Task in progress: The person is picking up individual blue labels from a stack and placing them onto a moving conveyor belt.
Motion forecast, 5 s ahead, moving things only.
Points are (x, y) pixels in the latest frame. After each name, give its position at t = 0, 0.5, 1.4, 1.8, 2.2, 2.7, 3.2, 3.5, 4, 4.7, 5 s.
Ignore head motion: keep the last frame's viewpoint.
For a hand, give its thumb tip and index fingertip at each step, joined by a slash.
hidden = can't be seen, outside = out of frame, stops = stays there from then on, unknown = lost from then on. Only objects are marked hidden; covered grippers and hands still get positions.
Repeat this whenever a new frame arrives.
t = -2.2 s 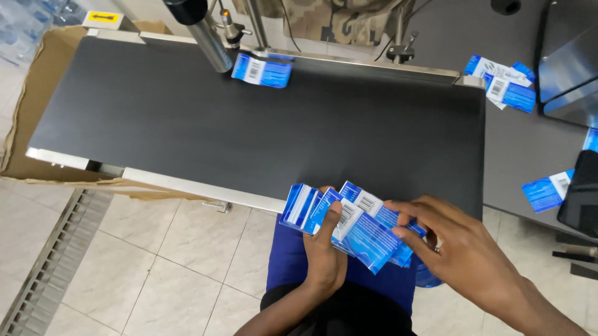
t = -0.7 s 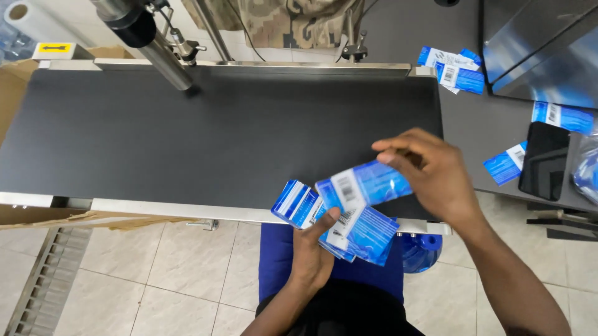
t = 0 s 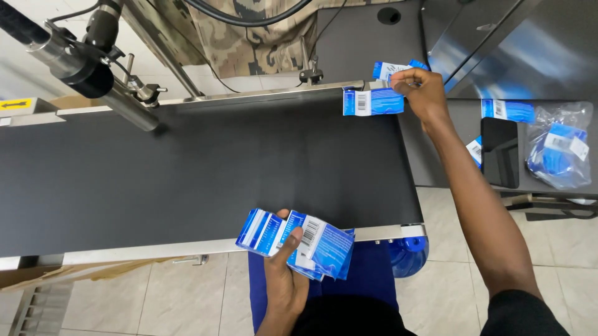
stack of blue labels: (294, 244) (298, 240) (282, 242) (298, 245) (295, 243) (289, 243) (297, 238) (302, 246) (294, 251) (285, 246) (283, 248)
blue barcode label: (373, 102) outside outside outside outside hidden hidden hidden hidden hidden hidden
blue barcode label: hidden hidden (310, 236) (318, 214) (359, 123) (360, 103) (275, 109) (275, 109) (275, 109) (275, 109) hidden
left hand: (297, 232)/(284, 212) (298, 227)/(286, 210) (289, 227)/(275, 215) (293, 228)/(287, 213) (291, 228)/(283, 213) (285, 228)/(277, 214) (294, 224)/(284, 212) (289, 230)/(283, 216) (278, 236)/(275, 220) (290, 240)/(284, 216) (277, 235)/(269, 217)
right hand: (392, 84)/(391, 79) (371, 96)/(372, 98) (329, 231)/(329, 223) (334, 199)/(330, 192) (370, 115)/(372, 108) (371, 91)/(374, 81) (347, 184)/(354, 184) (331, 255)/(322, 224) (324, 257)/(317, 220) (297, 244)/(297, 211) (322, 300)/(309, 237)

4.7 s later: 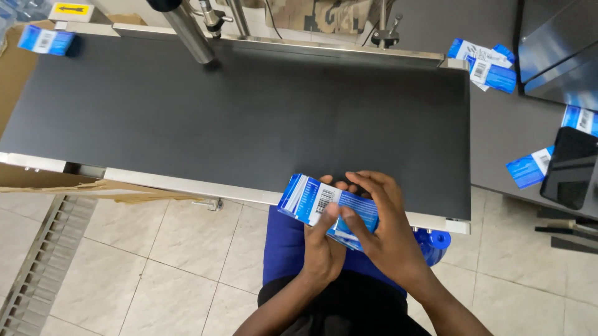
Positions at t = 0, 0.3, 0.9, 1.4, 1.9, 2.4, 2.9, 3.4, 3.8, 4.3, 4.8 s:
stack of blue labels: (327, 209) (324, 211) (331, 209) (338, 210) (347, 203) (363, 224) (351, 217) (332, 217) (322, 212) (326, 209) (348, 209)
blue barcode label: hidden hidden hidden hidden hidden hidden (365, 226) (459, 121) (435, 75) (385, 72) (385, 72)
left hand: (334, 204)/(328, 179) (322, 195)/(314, 177) (332, 195)/(334, 178) (352, 201)/(343, 179) (361, 195)/(350, 175) (368, 212)/(367, 192) (356, 199)/(358, 180) (344, 205)/(340, 185) (333, 200)/(329, 180) (337, 197)/(333, 177) (359, 197)/(358, 178)
right hand: (344, 209)/(348, 176) (360, 270)/(356, 206) (374, 248)/(361, 237) (578, 185)/(589, 164) (527, 222)/(548, 197) (425, 266)/(405, 263) (408, 259)/(398, 257) (480, 131)/(480, 118) (453, 79)/(455, 72) (470, 85)/(446, 75) (374, 207)/(367, 183)

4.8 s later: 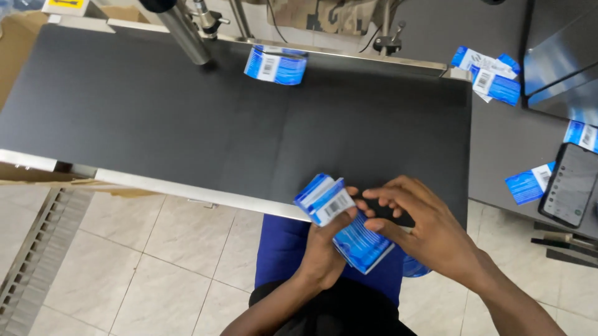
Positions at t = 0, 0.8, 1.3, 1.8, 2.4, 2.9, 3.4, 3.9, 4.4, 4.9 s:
stack of blue labels: (343, 222) (360, 252) (346, 238) (334, 218) (322, 221) (320, 218) (330, 231) (325, 248) (334, 287) (347, 276)
blue barcode label: hidden (374, 199) (402, 241) (414, 163) (437, 89) (363, 79) (363, 79) (363, 79) (363, 79) hidden
left hand: (354, 211)/(355, 190) (379, 243)/(386, 225) (360, 224)/(359, 210) (343, 207)/(337, 189) (328, 208)/(326, 191) (327, 205)/(323, 187) (335, 218)/(332, 202) (321, 239)/(322, 218) (268, 210)/(342, 195) (358, 257)/(378, 266)
right hand: (369, 223)/(363, 196) (392, 173)/(383, 168) (381, 223)/(370, 187) (446, 173)/(447, 161) (462, 93)/(467, 79) (457, 104)/(456, 100) (355, 251)/(352, 199) (352, 251)/(343, 227) (374, 273)/(356, 250) (371, 257)/(356, 231)

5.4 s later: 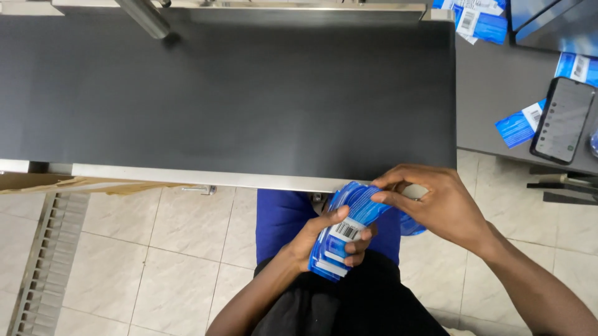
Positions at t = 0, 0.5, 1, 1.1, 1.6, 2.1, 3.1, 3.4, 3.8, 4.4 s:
stack of blue labels: (342, 231) (335, 230) (330, 236) (334, 241) (333, 237) (330, 255) (311, 221) (314, 219) (330, 212) (335, 223)
blue barcode label: (360, 217) (394, 197) (408, 211) (412, 210) (408, 223) (375, 232) (427, 33) (406, 31) (305, 23) (305, 23)
left hand: (348, 201)/(368, 229) (343, 225)/(363, 224) (345, 235)/(360, 176) (345, 237)/(364, 209) (347, 238)/(367, 180) (294, 263)/(356, 228) (325, 214)/(333, 193) (329, 211)/(338, 197) (330, 196)/(358, 200) (344, 207)/(363, 202)
right hand: (373, 196)/(373, 186) (431, 183)/(434, 177) (448, 216)/(452, 215) (445, 215)/(449, 215) (435, 227)/(441, 221) (373, 208)/(374, 201) (458, 25)/(465, 14) (448, 21)/(459, 12) (364, 179)/(364, 152) (392, 162)/(391, 148)

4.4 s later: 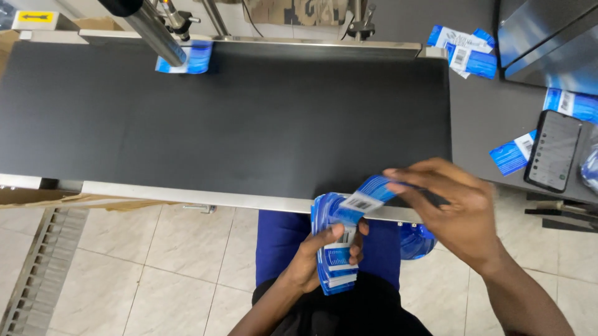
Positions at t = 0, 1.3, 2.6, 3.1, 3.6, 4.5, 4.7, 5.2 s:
stack of blue labels: (335, 245) (306, 217) (332, 238) (339, 243) (328, 239) (325, 229) (337, 236) (337, 243)
blue barcode label: (366, 198) (405, 120) (221, 58) (221, 58) (221, 58) hidden hidden hidden
blue barcode label: hidden hidden (343, 219) (367, 207) (421, 95) (319, 63) stops
left hand: (344, 228)/(363, 224) (315, 213)/(335, 173) (344, 225)/(360, 219) (348, 226)/(367, 222) (335, 222)/(352, 221) (329, 211)/(350, 217) (340, 214)/(363, 220) (344, 220)/(365, 233)
right hand: (390, 186)/(389, 173) (428, 111)/(443, 107) (358, 200)/(354, 185) (398, 187)/(394, 177) (451, 83)/(460, 76) (380, 152)/(379, 138) (351, 198)/(346, 178) (375, 198)/(365, 186)

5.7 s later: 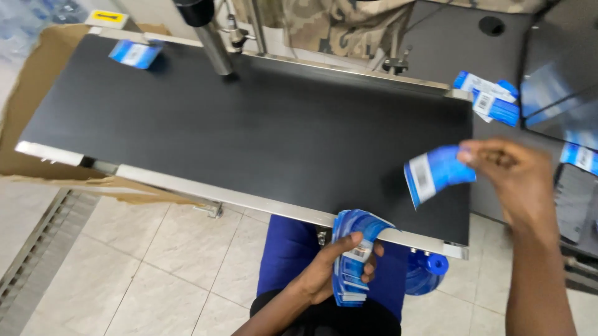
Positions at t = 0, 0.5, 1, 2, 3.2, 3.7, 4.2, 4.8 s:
stack of blue labels: (356, 257) (349, 253) (346, 249) (226, 262) (157, 294) (181, 305) (197, 283) (327, 266)
blue barcode label: (437, 173) (439, 105) (363, 90) (139, 59) (133, 182) (176, 199) (105, 110) (68, 73)
left hand: (362, 234)/(379, 248) (353, 230)/(372, 236) (350, 226)/(367, 234) (219, 246)/(245, 249) (139, 282)/(178, 263) (160, 293)/(191, 251) (177, 269)/(205, 241) (325, 238)/(354, 261)
right hand: (459, 157)/(465, 146) (462, 101)/(466, 91) (448, 117)/(446, 111) (121, 47)/(112, 51) (126, 150)/(127, 152) (179, 166)/(184, 169) (137, 104)/(101, 102) (354, 225)/(354, 224)

